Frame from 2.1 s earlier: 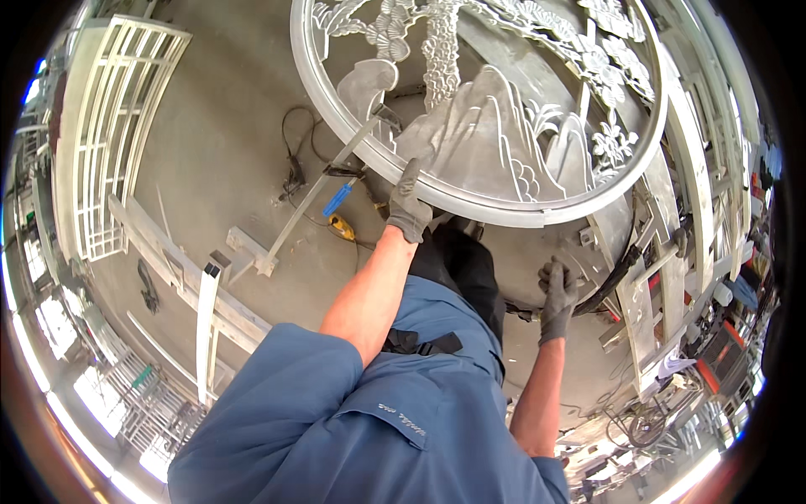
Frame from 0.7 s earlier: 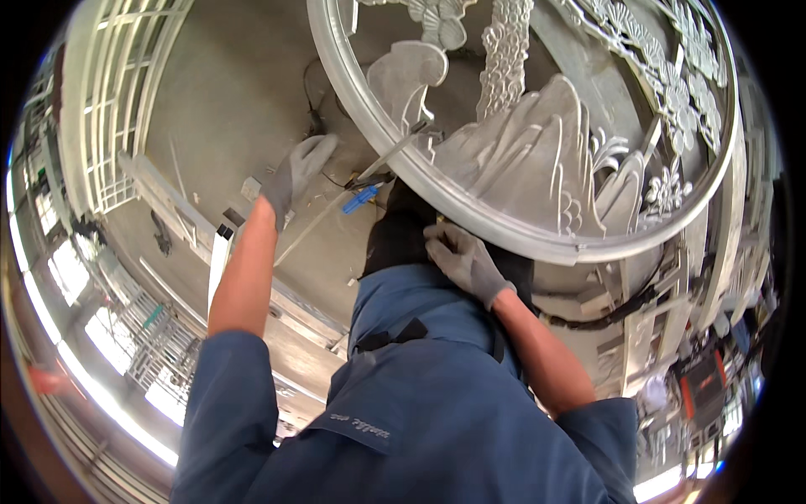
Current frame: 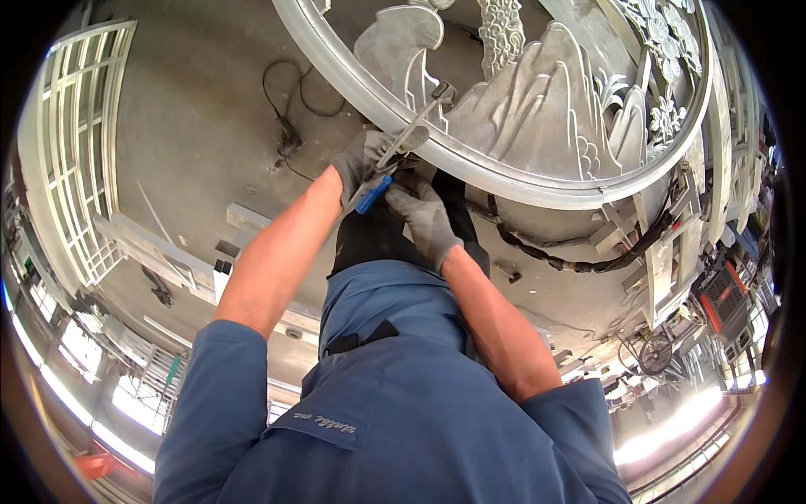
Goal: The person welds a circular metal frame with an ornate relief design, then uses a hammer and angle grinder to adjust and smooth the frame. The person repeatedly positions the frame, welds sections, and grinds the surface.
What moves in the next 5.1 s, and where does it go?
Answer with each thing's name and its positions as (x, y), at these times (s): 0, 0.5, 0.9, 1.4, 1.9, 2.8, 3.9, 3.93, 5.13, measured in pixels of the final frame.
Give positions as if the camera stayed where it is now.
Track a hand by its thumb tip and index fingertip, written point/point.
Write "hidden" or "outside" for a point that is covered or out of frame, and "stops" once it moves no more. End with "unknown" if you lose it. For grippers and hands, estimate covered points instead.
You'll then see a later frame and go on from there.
bar clamp with blue handle: (378, 174) (374, 171) (376, 170) (375, 162) (379, 158) (368, 162) (395, 151) stops
left hand: (406, 146)/(416, 143) (412, 135)/(414, 142) (424, 134)/(418, 142) (421, 134)/(415, 145) (415, 138)/(414, 140) (393, 132)/(397, 141) (389, 162)/(378, 141) (389, 161)/(378, 141) (382, 165)/(379, 146)
right hand: (393, 191)/(395, 178) (362, 182)/(363, 176) (370, 188)/(380, 190) (364, 189)/(375, 189) (365, 185)/(379, 194) (370, 192)/(375, 195) (370, 182)/(373, 179) (371, 182)/(374, 179) (313, 246)/(314, 226)

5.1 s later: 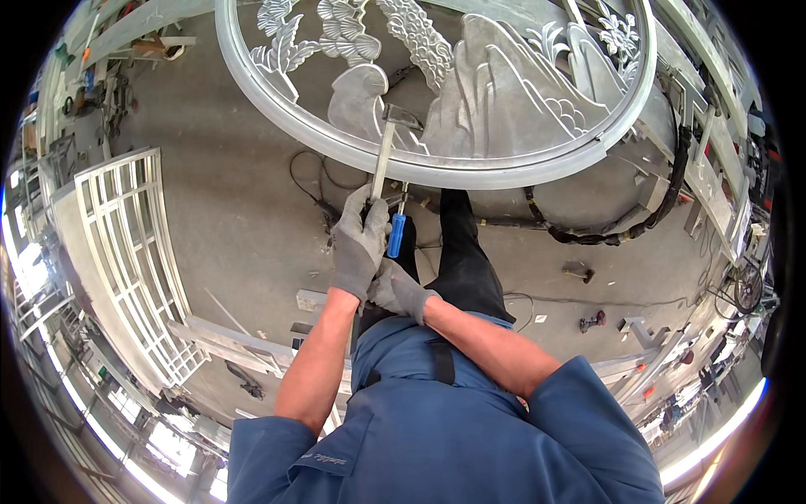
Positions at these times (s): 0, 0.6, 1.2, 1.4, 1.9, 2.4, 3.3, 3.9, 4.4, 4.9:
right hand: (353, 290)/(352, 276) (361, 288)/(366, 281) (397, 249)/(419, 241) (391, 235)/(400, 230) (379, 219)/(377, 225) (392, 218)/(392, 219) (372, 219)/(382, 219) (543, 157)/(527, 145) (525, 163)/(523, 157) (542, 157)/(526, 148)

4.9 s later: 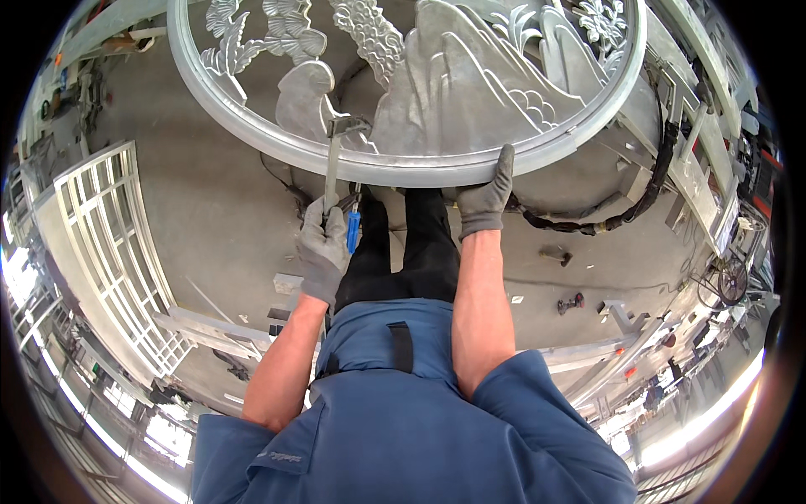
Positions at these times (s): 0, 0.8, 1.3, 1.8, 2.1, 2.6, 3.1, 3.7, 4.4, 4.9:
round ornate metal frame: (409, 31) (406, 52) (406, 52) (406, 52) (406, 52) (406, 52) (411, 31) (414, 30) (435, 14) (439, 17)
left hand: (338, 210)/(338, 197) (340, 207)/(339, 196) (338, 207)/(337, 195) (337, 208)/(335, 198) (336, 207)/(334, 195) (335, 208)/(334, 197) (340, 208)/(338, 197) (337, 220)/(328, 206) (358, 153)/(373, 142) (362, 153)/(373, 141)
right hand: (506, 151)/(491, 140) (337, 220)/(336, 226) (334, 221)/(332, 221) (333, 217)/(334, 225) (333, 217)/(339, 213) (330, 220)/(332, 220) (499, 151)/(491, 138) (482, 159)/(481, 151) (558, 127)/(548, 121) (547, 133)/(542, 125)

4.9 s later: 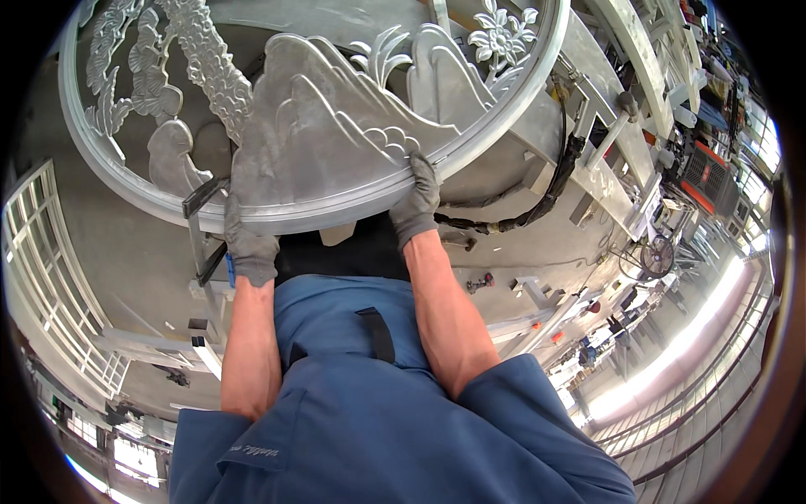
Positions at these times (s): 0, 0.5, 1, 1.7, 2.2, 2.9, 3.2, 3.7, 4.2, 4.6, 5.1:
round ornate metal frame: (280, 60) (317, 49) (267, 65) (260, 66) (339, 40) (312, 30) (292, 55) (266, 71) (254, 74) stops
mallet with white handle: (618, 120) (618, 120) (618, 120) (618, 120) (618, 120) (617, 130) (646, 165) (380, 262) (367, 298) (345, 254) (347, 246)
left hand: (229, 196)/(242, 177) (221, 200)/(236, 174) (238, 200)/(251, 184) (258, 203)/(262, 184) (278, 247)/(272, 237) (246, 214)/(244, 192) (272, 209)/(255, 190) (259, 207)/(262, 188) stops
right hand: (414, 157)/(412, 147) (404, 159)/(403, 149) (447, 141)/(426, 133) (445, 140)/(424, 131) (428, 185)/(419, 179) (599, 142)/(595, 143) (612, 167)/(605, 165) (442, 267)/(422, 235) (424, 269)/(400, 238) (420, 256)/(399, 227) (416, 250)/(403, 224)

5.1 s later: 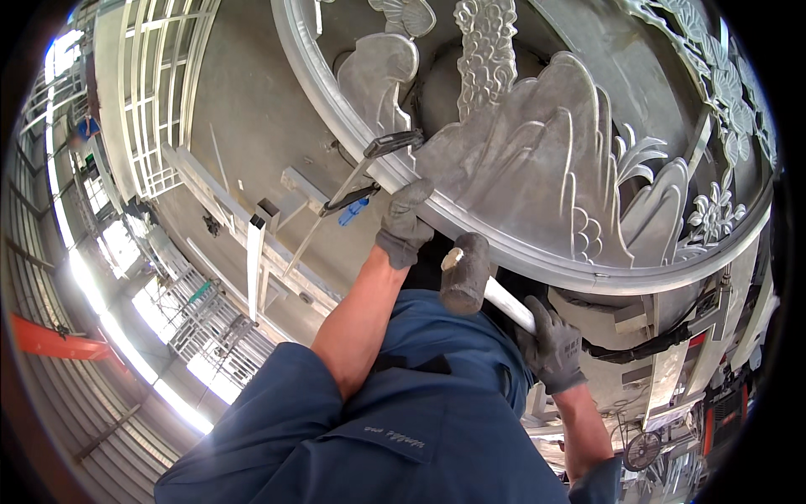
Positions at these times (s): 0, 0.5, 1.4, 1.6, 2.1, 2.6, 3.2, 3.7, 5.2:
round ornate metal frame: (542, 76) (545, 82) (551, 78) (559, 68) (536, 39) (567, 63) (558, 74) (561, 68) (563, 69)
mallet with white handle: (479, 282) (719, 370) (715, 347) (719, 339) hidden hidden (706, 346) stops
silver handheld welding gun: (712, 318) (712, 318) (712, 318) (712, 318) (730, 319) (752, 320) (530, 253) (493, 207) (493, 223)
left hand: (429, 186)/(448, 167) (397, 198)/(398, 175) (412, 168)/(426, 147) (417, 172)/(433, 152) (428, 161)/(432, 151) (420, 162)/(434, 148) (438, 195)/(442, 188) (443, 194)/(447, 185) (458, 203)/(455, 185)
right hand: (523, 329)/(533, 301) (659, 374)/(669, 369) (684, 339)/(687, 332) (689, 325)/(697, 318) (685, 323)/(694, 314) (721, 340)/(719, 291) (540, 300)/(535, 286) (489, 243)/(484, 243) (479, 268)/(489, 253)

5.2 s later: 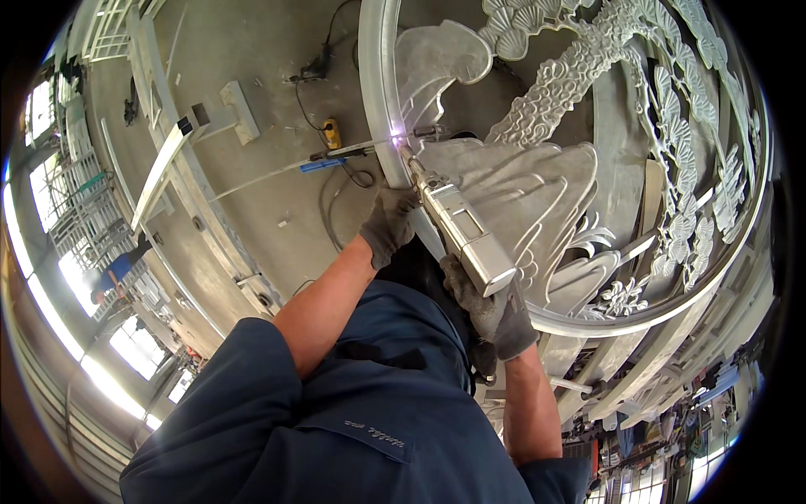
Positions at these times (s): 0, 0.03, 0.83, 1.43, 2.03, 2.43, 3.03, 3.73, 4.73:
silver handheld welding gun: (463, 234) (464, 235) (465, 247) (471, 231) (462, 237) (462, 236) (463, 243) (467, 257) (459, 237)
left hand: (424, 199)/(428, 182) (423, 198)/(427, 181) (428, 198)/(426, 187) (420, 190)/(424, 180) (421, 187)/(424, 177) (421, 189)/(426, 180) (415, 190)/(425, 180) (422, 191)/(421, 181) (423, 182)/(428, 173)
right hand: (446, 271)/(453, 259) (447, 271)/(453, 259) (457, 277)/(455, 267) (458, 264)/(453, 253) (447, 265)/(446, 251) (444, 268)/(448, 253) (442, 277)/(446, 267) (455, 284)/(451, 278) (436, 271)/(442, 259)

